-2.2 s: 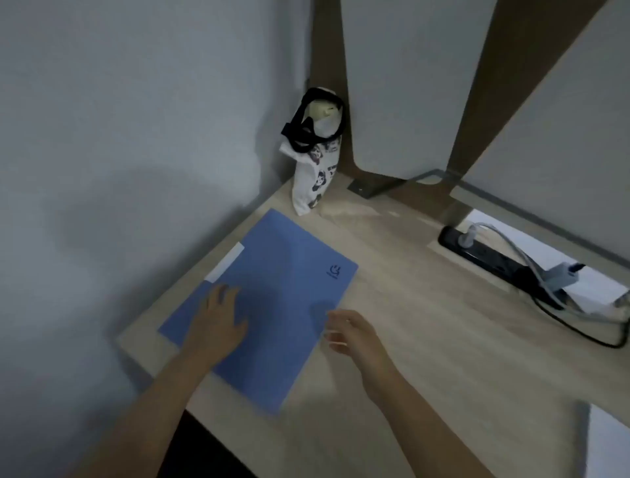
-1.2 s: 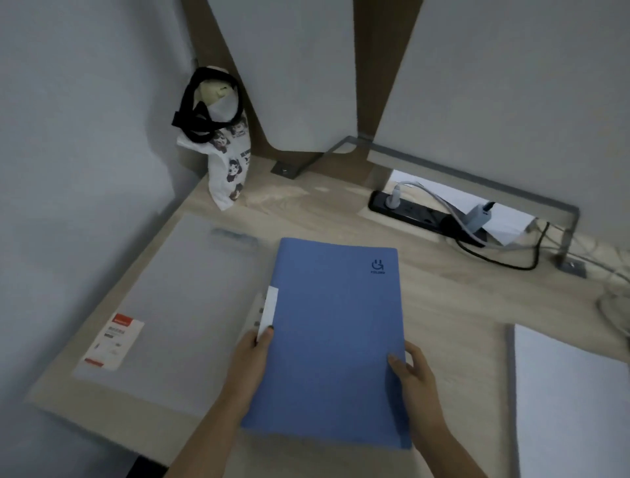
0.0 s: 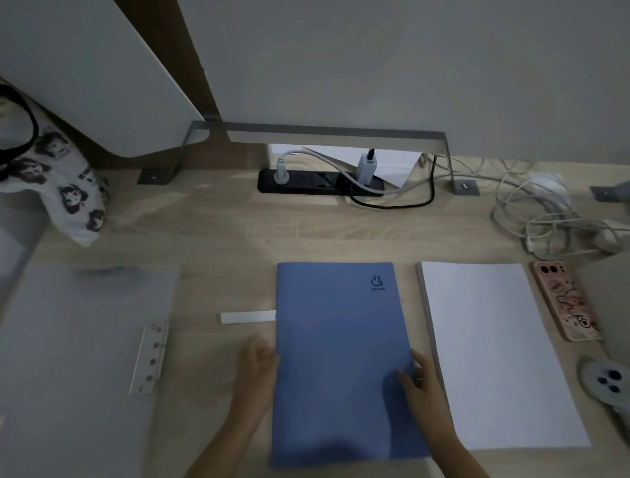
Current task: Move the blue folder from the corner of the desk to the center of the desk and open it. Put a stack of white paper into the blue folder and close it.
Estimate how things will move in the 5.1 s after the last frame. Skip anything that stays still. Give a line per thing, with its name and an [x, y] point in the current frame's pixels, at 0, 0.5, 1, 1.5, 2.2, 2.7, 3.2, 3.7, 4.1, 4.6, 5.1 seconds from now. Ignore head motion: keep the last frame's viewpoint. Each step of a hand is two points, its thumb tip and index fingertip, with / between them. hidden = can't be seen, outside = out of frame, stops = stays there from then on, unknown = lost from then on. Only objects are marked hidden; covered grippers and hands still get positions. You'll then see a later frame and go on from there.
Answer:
blue folder: [343, 357] [353, 360] [306, 374] [282, 362] [285, 354] [288, 353] [287, 349] stops
stack of white paper: [497, 350] [497, 350] [497, 350] [497, 350] [497, 350] [497, 350] [497, 350] [497, 350] [497, 350] [507, 352] [516, 352]
left hand: [274, 352]/[276, 358] [300, 355]/[303, 337] [271, 366]/[280, 341] [163, 374]/[138, 325] [269, 371]/[275, 337] [296, 370]/[282, 343] [304, 375]/[296, 326] [389, 350]/[389, 331] [449, 354]/[447, 353] [443, 354]/[452, 355] [475, 355]/[482, 337]
right hand: [398, 374]/[406, 352] [422, 353]/[399, 353] [271, 394]/[277, 339] [255, 391]/[281, 336] [271, 403]/[283, 378] [323, 370]/[344, 348] [366, 375]/[378, 372] [471, 357]/[465, 337] [459, 365]/[457, 341] [463, 359]/[463, 338] [481, 353]/[466, 341]

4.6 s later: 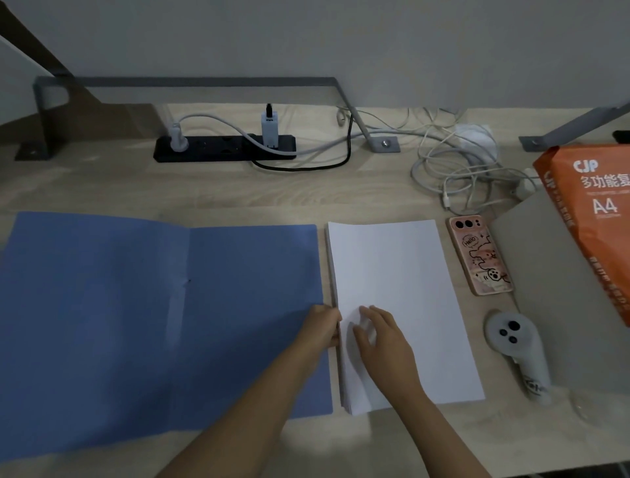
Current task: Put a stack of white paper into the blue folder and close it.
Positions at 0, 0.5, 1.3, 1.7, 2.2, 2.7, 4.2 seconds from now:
stack of white paper: [402, 311] [409, 310] [404, 308] [403, 311] [297, 306] [262, 315] [264, 320]
left hand: [336, 319]/[345, 319] [362, 316]/[373, 298] [371, 291]/[360, 293] [350, 308]/[344, 298] [230, 303]/[235, 289] [177, 378]/[179, 344] outside
right hand: [354, 322]/[362, 301] [370, 315]/[363, 304] [375, 313]/[365, 305] [379, 314]/[374, 302] [343, 333]/[339, 319] [297, 335]/[295, 323] [296, 344]/[295, 335]

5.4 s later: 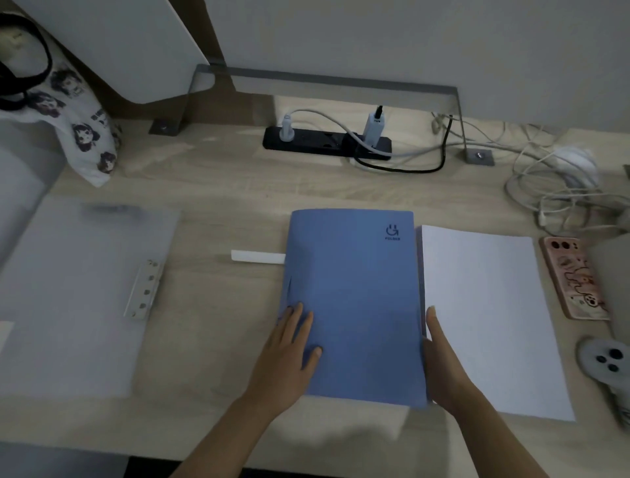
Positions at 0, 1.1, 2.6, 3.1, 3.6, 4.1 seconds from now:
blue folder: [352, 304] [348, 301] [345, 297] [323, 308] [328, 304] [343, 302]
white label strip: [258, 257] [258, 257] [258, 257] [258, 257] [229, 267] [254, 277]
left hand: [323, 347]/[306, 301] [295, 300]/[282, 288] [297, 286]/[294, 293] [267, 292]/[270, 297] [256, 276]/[226, 261] [270, 268]/[257, 285]
right hand: [425, 309]/[382, 319] [341, 302]/[340, 270] [304, 300]/[314, 271] [376, 298]/[393, 290] [374, 312]/[366, 301] [383, 313]/[381, 303]

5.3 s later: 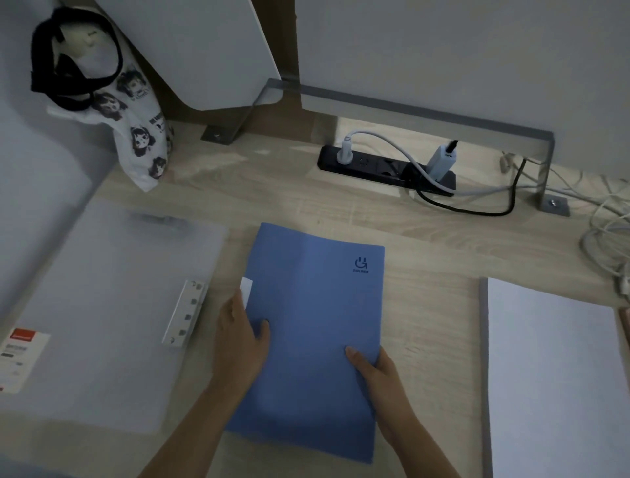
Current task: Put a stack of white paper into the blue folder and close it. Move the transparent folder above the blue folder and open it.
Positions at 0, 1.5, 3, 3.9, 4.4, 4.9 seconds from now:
blue folder: [311, 335] [253, 342] stops
white label strip: [245, 291] hidden [208, 306] stops
transparent folder with metal clips: [113, 310] [192, 297] [371, 358] [267, 373] [276, 342] [280, 340]
left hand: [264, 319]/[237, 288] [90, 313]/[101, 320] [322, 363]/[307, 319] [208, 307]/[221, 300] [151, 308]/[156, 312] [136, 325]/[150, 327]
right hand: [344, 348]/[345, 335] [245, 327]/[248, 295] [441, 401]/[438, 381] [249, 365]/[244, 324] [275, 355]/[301, 307] [286, 346]/[305, 312]

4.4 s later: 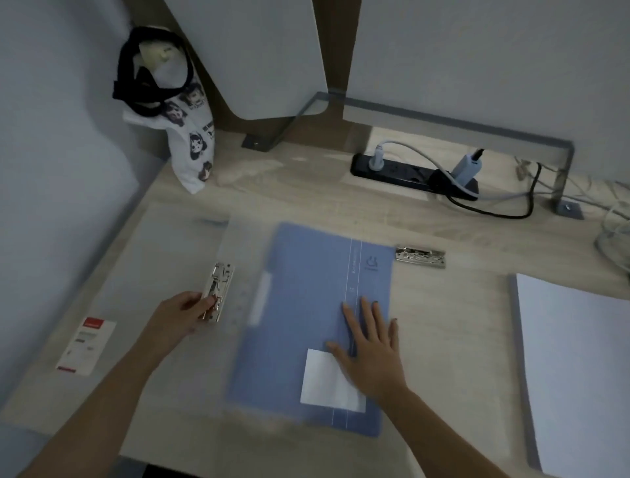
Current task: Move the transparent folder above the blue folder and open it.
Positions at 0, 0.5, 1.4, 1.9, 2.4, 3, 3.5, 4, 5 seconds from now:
transparent folder with metal clips: [330, 330] [332, 331] [337, 330] [337, 333] [343, 332] [342, 332] [344, 329] [342, 332] [338, 339]
left hand: [214, 298]/[217, 302] [198, 315]/[211, 317] [206, 265]/[221, 284] [230, 242]/[221, 249] [372, 277]/[362, 263] [373, 286]/[369, 256] [372, 286]/[369, 255] [369, 290]/[366, 265] [375, 284]/[361, 262]
right hand: [332, 341]/[350, 298] [336, 335]/[349, 305] [341, 335]/[350, 306] [342, 339]/[350, 305] [386, 305]/[387, 289] [399, 254]/[400, 241] [434, 243]/[429, 244] [459, 252]/[454, 251] [504, 280]/[495, 275]

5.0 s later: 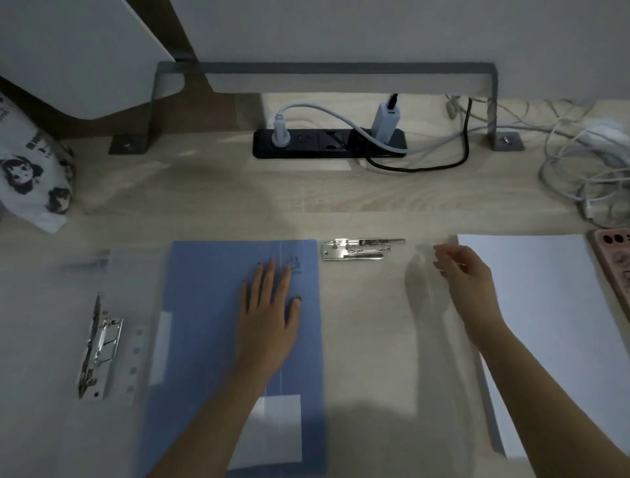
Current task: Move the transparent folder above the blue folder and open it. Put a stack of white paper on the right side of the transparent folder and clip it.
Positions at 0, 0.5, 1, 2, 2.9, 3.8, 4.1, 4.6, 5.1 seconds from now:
stack of white paper: [551, 340] [551, 340] [556, 341] [548, 339] [554, 340] [359, 357] [367, 364] [371, 362] [368, 355]
left hand: [297, 292]/[282, 266] [485, 340]/[469, 320] [493, 343]/[505, 338] [509, 352]/[499, 323] [513, 330]/[483, 309] [302, 359]/[300, 340] [307, 360]/[292, 338] [310, 348]/[291, 326] [295, 338]/[290, 335]
right hand: [441, 252]/[432, 247] [514, 349]/[502, 330] [523, 340]/[514, 324] [528, 341]/[514, 324] [545, 341]/[521, 327] [419, 336]/[410, 347] [428, 349]/[427, 360] [430, 346]/[417, 349] [428, 333]/[415, 329]

